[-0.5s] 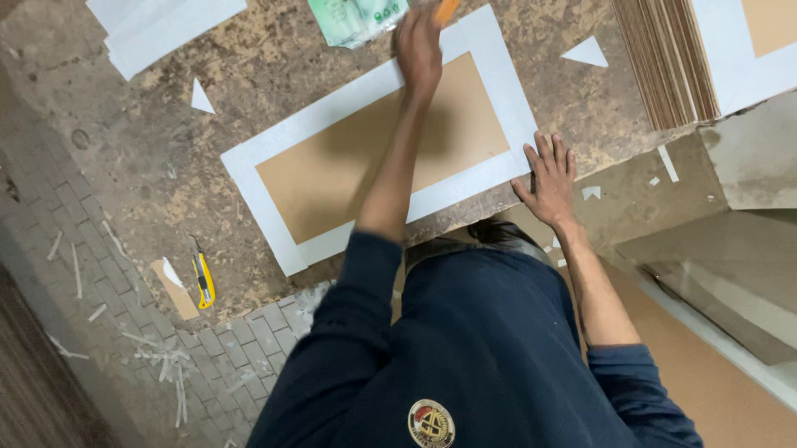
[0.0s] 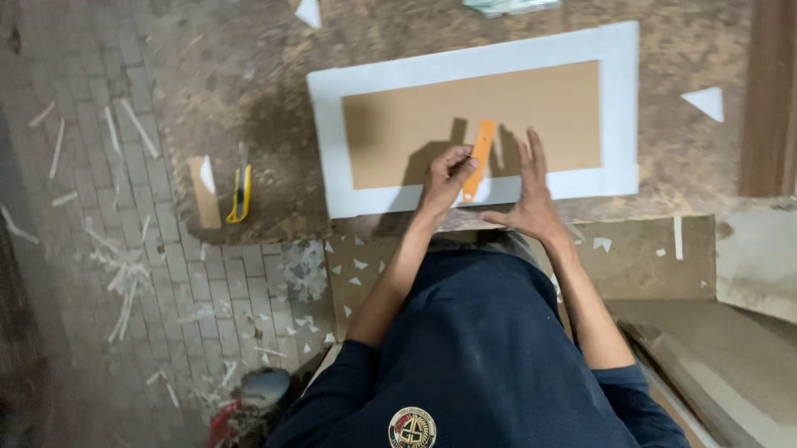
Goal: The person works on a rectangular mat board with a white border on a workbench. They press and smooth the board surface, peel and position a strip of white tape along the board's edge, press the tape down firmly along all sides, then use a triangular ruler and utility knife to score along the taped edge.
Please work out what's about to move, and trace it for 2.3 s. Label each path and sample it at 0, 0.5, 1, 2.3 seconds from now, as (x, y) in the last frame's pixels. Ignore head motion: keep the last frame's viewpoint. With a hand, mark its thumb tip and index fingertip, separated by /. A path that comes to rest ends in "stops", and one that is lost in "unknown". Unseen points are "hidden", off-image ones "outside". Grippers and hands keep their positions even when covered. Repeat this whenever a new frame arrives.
orange plastic scraper tool: (478, 159) (424, 187) (433, 206) (365, 220)
yellow utility knife: (240, 189) (240, 189) (240, 189) (343, 179)
left hand: (476, 158)/(476, 147) (428, 185)/(423, 171) (278, 196)/(256, 180) (359, 200)/(341, 163)
right hand: (482, 215)/(524, 139) (409, 225)/(418, 154) (431, 235)/(436, 173) (347, 245)/(374, 203)

